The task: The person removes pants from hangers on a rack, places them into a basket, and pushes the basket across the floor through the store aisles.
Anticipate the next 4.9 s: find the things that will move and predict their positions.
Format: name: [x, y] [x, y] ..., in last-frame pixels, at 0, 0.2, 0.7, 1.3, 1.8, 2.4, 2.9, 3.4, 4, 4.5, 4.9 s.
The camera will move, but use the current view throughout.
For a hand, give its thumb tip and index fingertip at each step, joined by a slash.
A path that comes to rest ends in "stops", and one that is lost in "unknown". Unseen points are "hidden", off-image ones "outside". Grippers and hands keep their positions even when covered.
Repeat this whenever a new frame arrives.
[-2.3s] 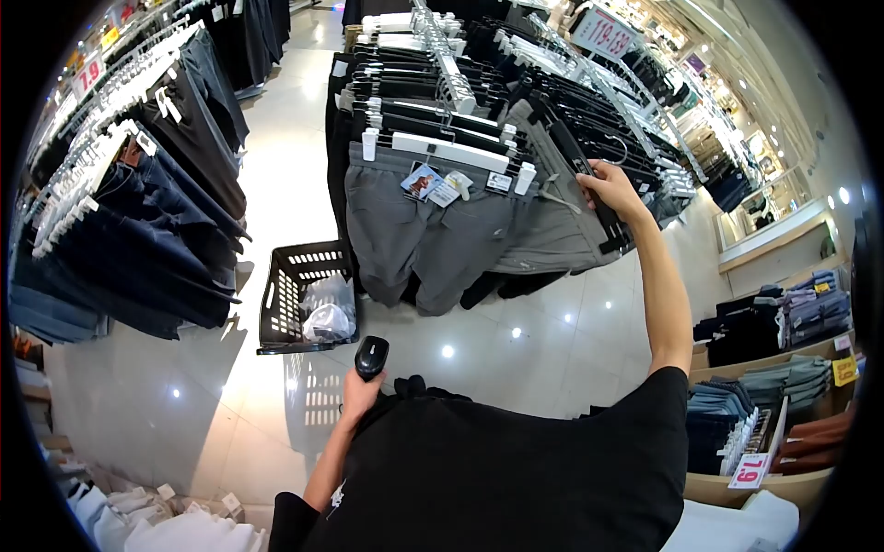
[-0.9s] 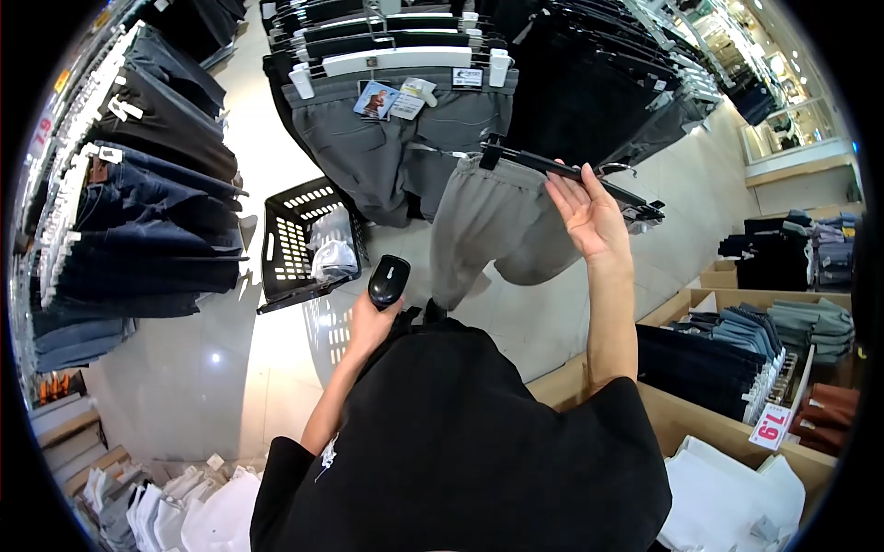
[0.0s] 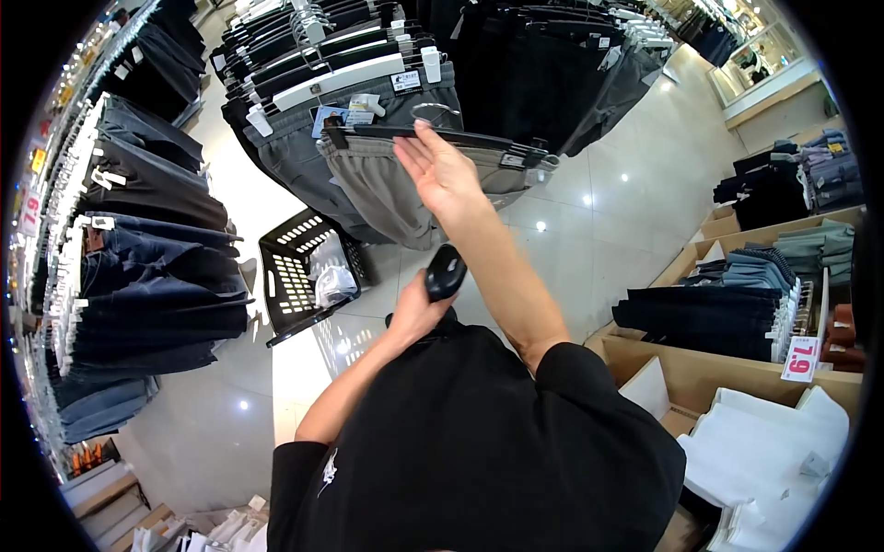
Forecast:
black handheld barcode scanner: [445, 272] [496, 245] [492, 246] [440, 276] [380, 281] [372, 278] [370, 282] [362, 299] [343, 313] [352, 308] [362, 305]
gray pants on black hanger: [394, 193] [379, 195] [366, 196] [358, 197] [349, 181] [336, 171] stops
gray pants on black hanger: hidden hidden hidden hidden hidden hidden hidden hidden hidden [454, 30] [489, 101]
left hand: [454, 293]/[437, 277] [489, 287]/[479, 260] [490, 290]/[498, 271] [464, 280]/[454, 267] [402, 295]/[398, 303] [394, 290]/[391, 300] [391, 292]/[387, 300] [381, 311]/[375, 317] [361, 320]/[354, 320] [371, 317]/[364, 318] [380, 317]/[373, 316]
right hand: [421, 126]/[416, 128] [402, 126]/[402, 130] [393, 129]/[388, 134] [376, 121]/[373, 128] [324, 80]/[327, 90] [312, 58]/[317, 71] [314, 76]/[312, 97] [341, 10]/[342, 6] [334, 19]/[333, 14] [415, 15]/[437, 7] [495, 50]/[505, 58]

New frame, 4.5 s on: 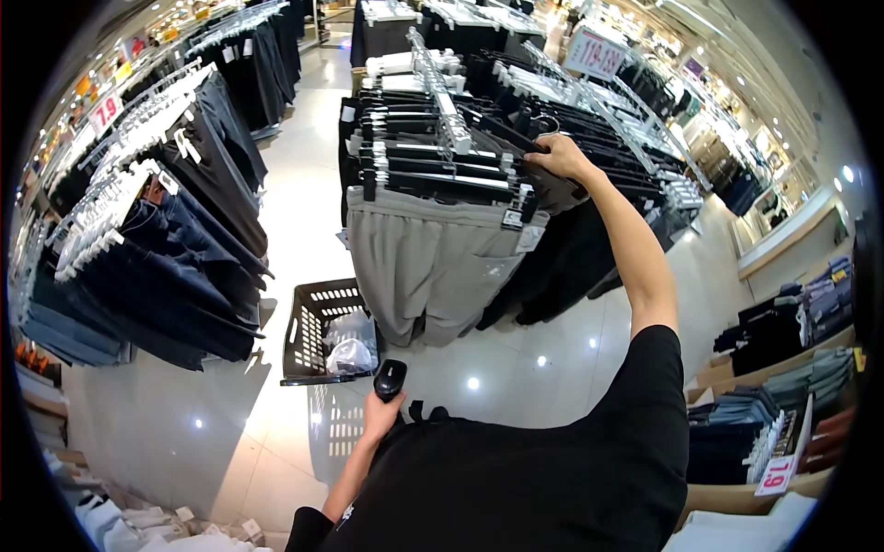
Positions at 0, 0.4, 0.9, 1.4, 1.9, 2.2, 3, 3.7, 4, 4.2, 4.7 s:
black handheld barcode scanner: [389, 379] [398, 380] [407, 387] [419, 384] [425, 381] [419, 375] [460, 377] [501, 351] [463, 370] stops
gray pants on black hanger: [550, 179] [558, 244] [557, 325] [571, 354] [521, 346] [491, 341] [457, 297] [431, 293] stops
left hand: [405, 393]/[396, 392] [411, 395]/[402, 393] [419, 402]/[410, 399] [430, 399]/[420, 397] [436, 395]/[425, 387] [430, 390]/[418, 377] [469, 393]/[454, 381] [500, 385]/[489, 371] [495, 376]/[488, 366] stops
right hand: [527, 157]/[542, 155] [575, 206]/[580, 214] [613, 290]/[611, 309] [670, 325]/[661, 337] [585, 304]/[571, 304] [564, 296]/[550, 298] [509, 256]/[495, 257] [481, 258]/[465, 262] [477, 256]/[463, 260] stops

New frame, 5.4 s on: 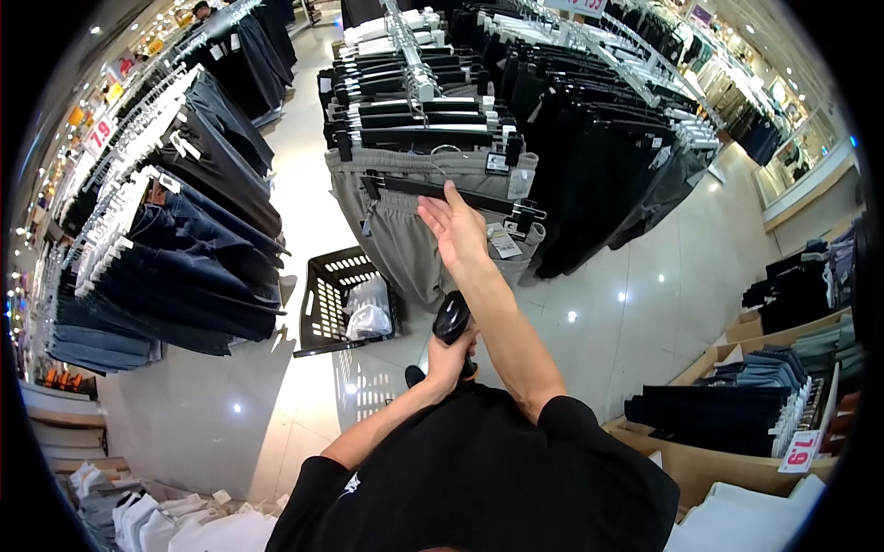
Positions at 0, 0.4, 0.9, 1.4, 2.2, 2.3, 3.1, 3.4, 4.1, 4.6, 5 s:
black handheld barcode scanner: [450, 317] [436, 313] [429, 309] [420, 310] [404, 314] [403, 314] [329, 368] [304, 356] [308, 326] [304, 285] [287, 266]
gray pants on black hanger: [417, 253] [418, 227] [418, 220] [421, 221] [427, 222] [425, 223] stops
black wheeled shopping basket: [349, 301] [349, 301] [349, 301] [349, 301] [349, 301] [349, 301] [349, 301] [349, 301] [349, 292] [348, 266] [334, 254]
left hand: [475, 329]/[473, 329] [458, 325]/[457, 327] [452, 322]/[451, 324] [443, 323]/[442, 325] [428, 322]/[426, 325] [426, 322]/[424, 325] [348, 373]/[341, 376] [313, 367]/[297, 358] [313, 340]/[305, 331] [305, 301]/[300, 297] [284, 280]/[284, 277]
right hand: [449, 183]/[436, 196] [440, 134]/[427, 152] [434, 120]/[425, 136] [439, 126]/[427, 140] [446, 116]/[443, 126] [446, 121]/[442, 136] [408, 333]/[409, 331] [366, 351]/[381, 330] [353, 325]/[359, 330] [353, 291]/[360, 294] [331, 269]/[346, 273]

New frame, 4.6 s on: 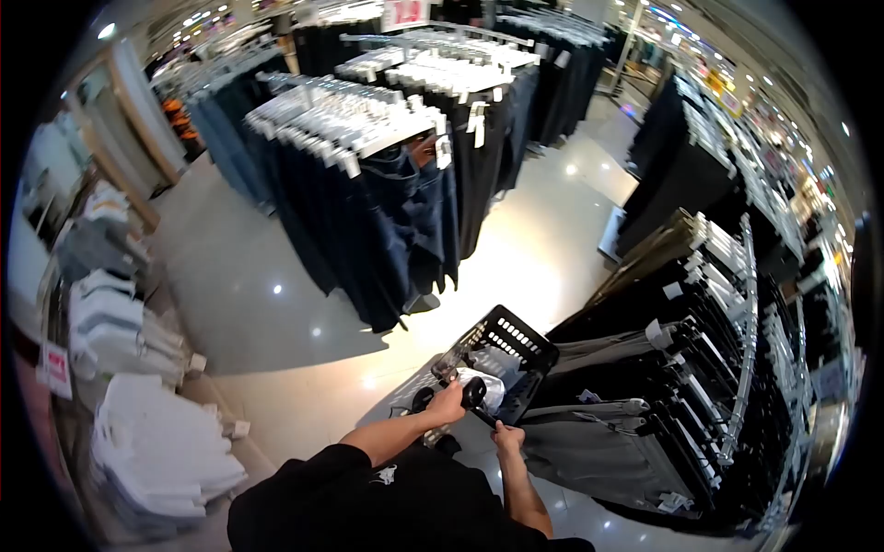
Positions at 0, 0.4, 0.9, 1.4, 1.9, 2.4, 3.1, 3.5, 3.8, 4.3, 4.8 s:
black handheld barcode scanner: [474, 392] [477, 362] [488, 315] [504, 274] [521, 239] [542, 224] [563, 210] [567, 194] [574, 184] [587, 183] [597, 175]
black wheeled shopping basket: [497, 367] [498, 345] [508, 311] [519, 279] [531, 255] [551, 242] [574, 232] [580, 222] [584, 213] [596, 207] [604, 201]
left hand: [461, 405]/[460, 395] [463, 372]/[464, 365] [487, 323]/[482, 319] [503, 284]/[497, 278] [521, 247]/[516, 242] [542, 230]/[538, 225] [563, 218]/[556, 213] [567, 199]/[562, 195] [575, 191]/[570, 187] [589, 189]/[583, 187] [600, 182]/[596, 179]
right hand: [495, 420]/[496, 426] [500, 392]/[506, 404] [513, 345]/[521, 356] [523, 306]/[531, 300] [528, 282]/[544, 270] [542, 263]/[558, 251] [571, 238]/[585, 229] [577, 227]/[592, 217] [581, 217]/[596, 210] [599, 205]/[614, 196] [612, 199]/[626, 192]

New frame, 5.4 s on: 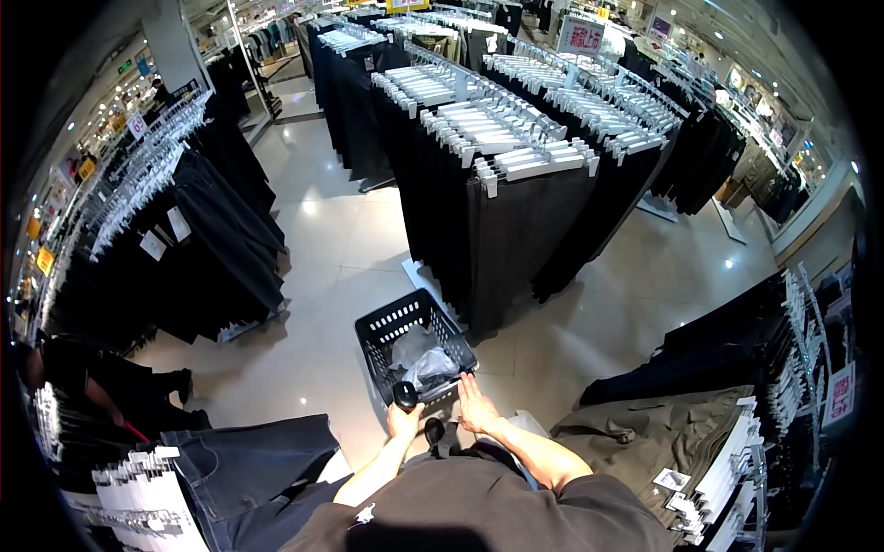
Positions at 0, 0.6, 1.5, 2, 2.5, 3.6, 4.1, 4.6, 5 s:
black handheld barcode scanner: [405, 396] [384, 358] [377, 334] [374, 319] [359, 286] [332, 226] [316, 209] [315, 203] [315, 193]
black wheeled shopping basket: [416, 351] [409, 309] [420, 283] [387, 276] [357, 257] [335, 201] [323, 190] [329, 182] [342, 175]
left hand: [422, 406]/[405, 402] [401, 366]/[387, 364] [393, 343]/[386, 341] [392, 326]/[379, 325] [373, 295]/[361, 298] [343, 229]/[333, 234] [323, 213]/[315, 214] [320, 209]/[314, 208] [317, 200]/[315, 198]
right hand: [460, 418]/[462, 380] [445, 377]/[443, 342] [443, 335]/[439, 311] [431, 339]/[428, 301] [408, 311]/[406, 274] [369, 236]/[372, 212] [345, 223]/[352, 205] [335, 212]/[343, 205] [335, 207]/[344, 205]

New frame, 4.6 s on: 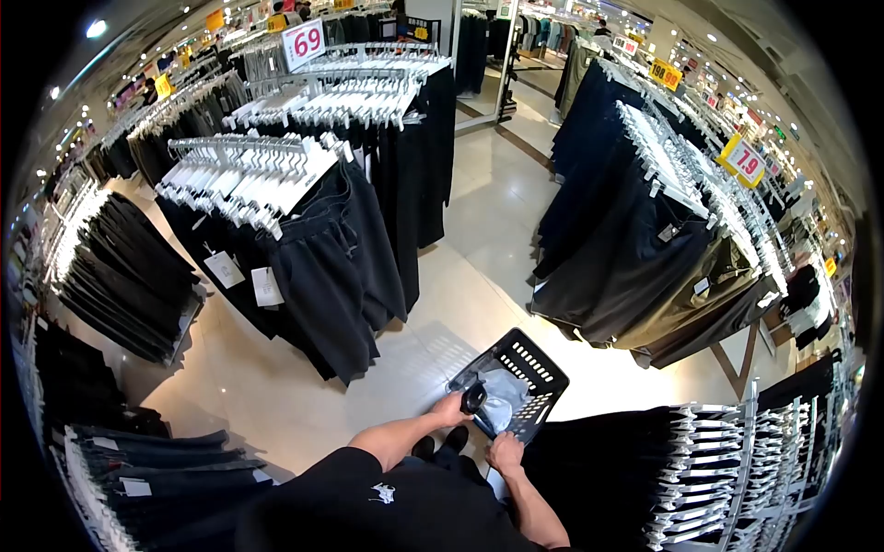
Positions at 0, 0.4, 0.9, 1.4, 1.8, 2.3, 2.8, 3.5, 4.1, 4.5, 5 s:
black handheld barcode scanner: [474, 397] [483, 383] [505, 359] [528, 339] [548, 333] [569, 335] [593, 325] [629, 326] [653, 330] [664, 328] [681, 333]
black wheeled shopping basket: [510, 386] [531, 383] [547, 368] [555, 350] [576, 352] [595, 349] [615, 344] [649, 356] [675, 346] [685, 343] [702, 353]
left hand: [472, 419]/[467, 400] [478, 402]/[478, 387] [499, 377]/[499, 358] [521, 352]/[524, 338] [540, 347]/[542, 334] [561, 346]/[563, 335] [585, 334]/[586, 322] [623, 333]/[626, 324] [648, 336]/[649, 327] [659, 334]/[661, 326] [677, 339]/[678, 332]
right hand: [485, 448]/[501, 440] [490, 427]/[502, 427] [502, 404]/[512, 407] [517, 388]/[526, 387] [531, 381]/[539, 378] [553, 374]/[559, 372] [571, 363]/[570, 366] [608, 358]/[606, 357] [650, 361]/[654, 363] [656, 351]/[669, 356] [676, 356]/[690, 360]

